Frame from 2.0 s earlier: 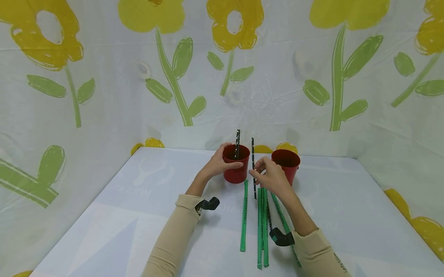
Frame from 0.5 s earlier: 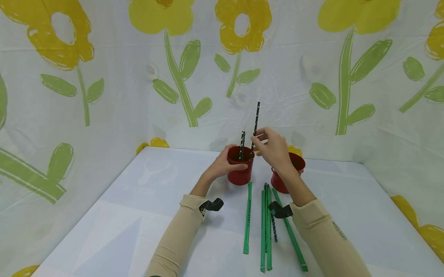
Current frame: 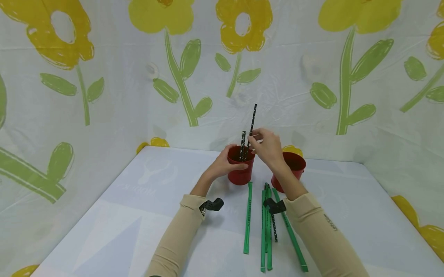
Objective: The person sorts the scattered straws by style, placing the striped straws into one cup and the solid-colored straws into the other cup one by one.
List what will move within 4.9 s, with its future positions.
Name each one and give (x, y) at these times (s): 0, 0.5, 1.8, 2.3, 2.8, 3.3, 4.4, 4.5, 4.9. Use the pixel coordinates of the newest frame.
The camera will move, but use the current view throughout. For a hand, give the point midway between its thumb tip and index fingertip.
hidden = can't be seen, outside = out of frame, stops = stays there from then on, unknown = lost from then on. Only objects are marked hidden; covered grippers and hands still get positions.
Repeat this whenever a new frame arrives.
black patterned straw: (250, 133) (249, 136) (243, 147) (243, 147) (243, 147) (243, 147) hidden hidden hidden
right hand: (248, 135) (247, 139) (248, 140) (247, 143) (258, 149) (266, 166) (269, 193) (270, 196) (270, 201)

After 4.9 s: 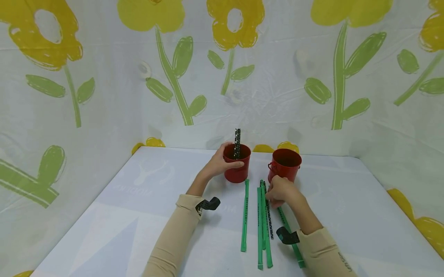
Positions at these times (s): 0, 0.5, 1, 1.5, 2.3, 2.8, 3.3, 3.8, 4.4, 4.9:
black patterned straw: (268, 210) (267, 209) (266, 210) (265, 209) (266, 209) (266, 206) (266, 204) (266, 202) (264, 197) (262, 189)
right hand: (266, 199) (264, 199) (262, 199) (260, 199) (260, 200) (259, 196) (259, 193) (260, 191) (258, 184) (258, 175)

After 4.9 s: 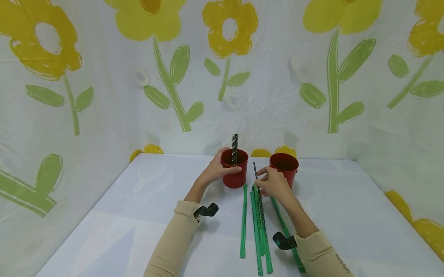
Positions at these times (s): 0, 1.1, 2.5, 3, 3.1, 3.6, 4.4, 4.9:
black patterned straw: (259, 192) (253, 165) (250, 136) (249, 133) (248, 133) (246, 137) (236, 150) (236, 150)
right hand: (256, 179) (251, 156) (249, 130) (248, 126) (247, 126) (245, 131) (245, 135) (247, 145)

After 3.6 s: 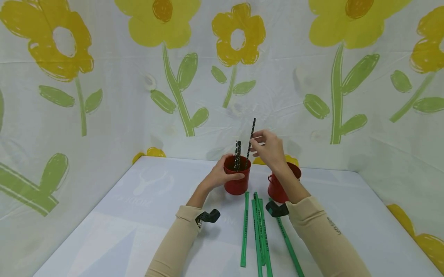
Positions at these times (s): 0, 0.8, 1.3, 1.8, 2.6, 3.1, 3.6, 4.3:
black patterned straw: (250, 144) (240, 156) (240, 156) (240, 156) hidden hidden hidden hidden
right hand: (250, 138) (250, 141) (252, 152) (257, 171) (259, 177) (257, 181) (254, 189) (252, 197)

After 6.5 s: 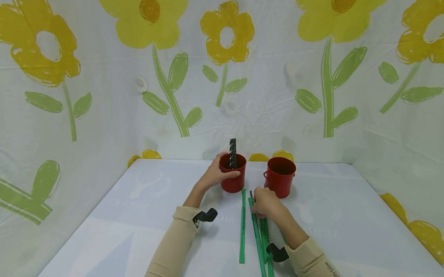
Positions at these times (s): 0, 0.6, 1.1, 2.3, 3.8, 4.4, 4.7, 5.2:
black patterned straw: (257, 219) (257, 220) (257, 219) (258, 219) (259, 216) (257, 211) (257, 204) (257, 189)
right hand: (251, 210) (252, 209) (252, 209) (250, 207) (251, 208) (251, 200) (250, 195) (254, 180)

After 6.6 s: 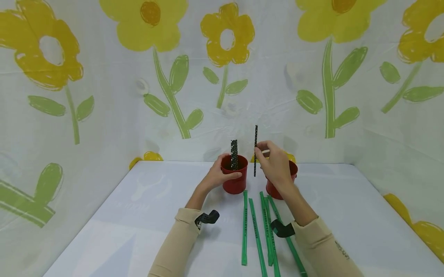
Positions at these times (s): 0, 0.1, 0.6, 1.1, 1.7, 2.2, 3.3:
black patterned straw: (255, 151) (253, 147) (243, 138) (241, 141) (243, 155) stops
right hand: (255, 148) (252, 143) (243, 134) (240, 137) (245, 141) (245, 149) (255, 163)

